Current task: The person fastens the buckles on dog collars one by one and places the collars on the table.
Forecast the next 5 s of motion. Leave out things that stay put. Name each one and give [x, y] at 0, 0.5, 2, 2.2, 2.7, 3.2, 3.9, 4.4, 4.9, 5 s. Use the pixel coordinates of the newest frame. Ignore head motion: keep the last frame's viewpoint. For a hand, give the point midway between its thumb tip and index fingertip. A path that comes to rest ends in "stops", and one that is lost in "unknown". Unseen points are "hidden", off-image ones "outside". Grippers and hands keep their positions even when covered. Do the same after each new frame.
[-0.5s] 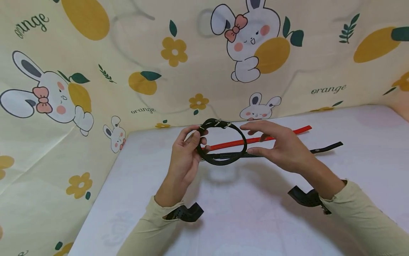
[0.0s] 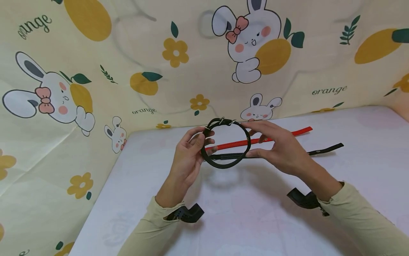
black dog collar: [226, 143] [228, 138] [226, 163] [227, 167] [226, 178] stops
left hand: [209, 131] [216, 139] [216, 161] [216, 165] [216, 174] [216, 176] [210, 169] [204, 160] stops
right hand: [249, 140] [252, 134] [242, 162] [243, 167] [242, 175] [242, 178] [253, 165] [296, 142] [335, 145] [334, 148]

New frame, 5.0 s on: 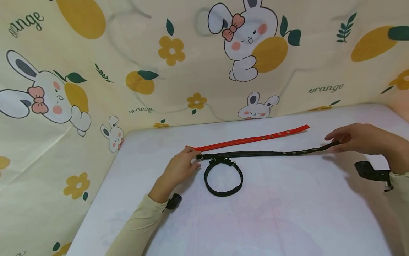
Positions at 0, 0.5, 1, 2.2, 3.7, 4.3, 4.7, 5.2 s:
black dog collar: [267, 153] [267, 154] [261, 154] [257, 148] [248, 156] [245, 163] [246, 164] [249, 167]
left hand: [204, 160] [203, 160] [198, 162] [197, 142] [195, 133] [201, 135] [205, 136] [219, 137]
right hand: [331, 146] [328, 151] [321, 151] [308, 126] [289, 116] [274, 119] [271, 122] [261, 133]

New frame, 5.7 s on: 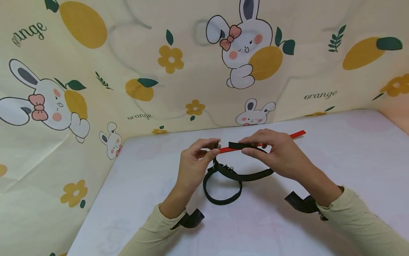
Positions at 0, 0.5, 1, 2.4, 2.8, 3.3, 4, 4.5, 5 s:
black dog collar: [243, 162] [242, 164] [243, 164] [237, 155] [238, 155] [238, 157] [238, 159] [238, 161] [238, 163]
left hand: [224, 145] [227, 148] [230, 151] [215, 142] [217, 143] [221, 146] [226, 150] stops
right hand: [245, 149] [241, 152] [240, 154] [247, 144] [246, 145] [244, 148] [240, 152] stops

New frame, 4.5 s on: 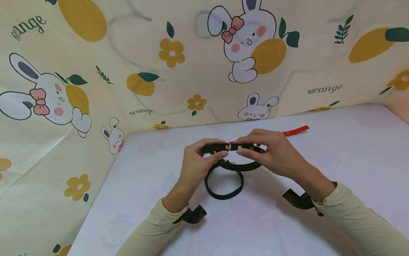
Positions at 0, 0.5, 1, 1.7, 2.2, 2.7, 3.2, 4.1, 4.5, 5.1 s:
left hand: [230, 147] [230, 147] [230, 147] [225, 147] [226, 146] [227, 145] [228, 146] [229, 146] [229, 145] [222, 141]

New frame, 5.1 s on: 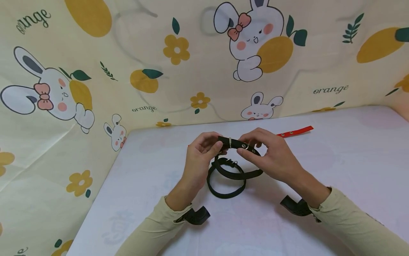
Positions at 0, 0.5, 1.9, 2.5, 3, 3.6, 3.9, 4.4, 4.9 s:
left hand: [226, 140] [231, 142] [230, 141] [228, 141] [223, 136] [230, 141] [231, 143] stops

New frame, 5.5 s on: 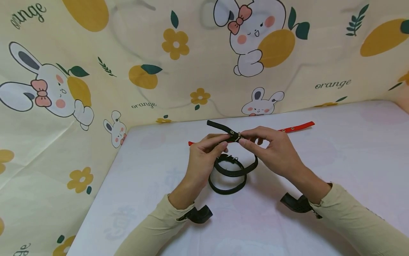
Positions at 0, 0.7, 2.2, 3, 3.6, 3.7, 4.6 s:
black dog collar: [236, 154] [233, 152] [231, 149] [234, 145] [233, 143] [233, 143] [239, 152]
left hand: [232, 139] [221, 133] [220, 132] [223, 133] [223, 135] [225, 135] [239, 146]

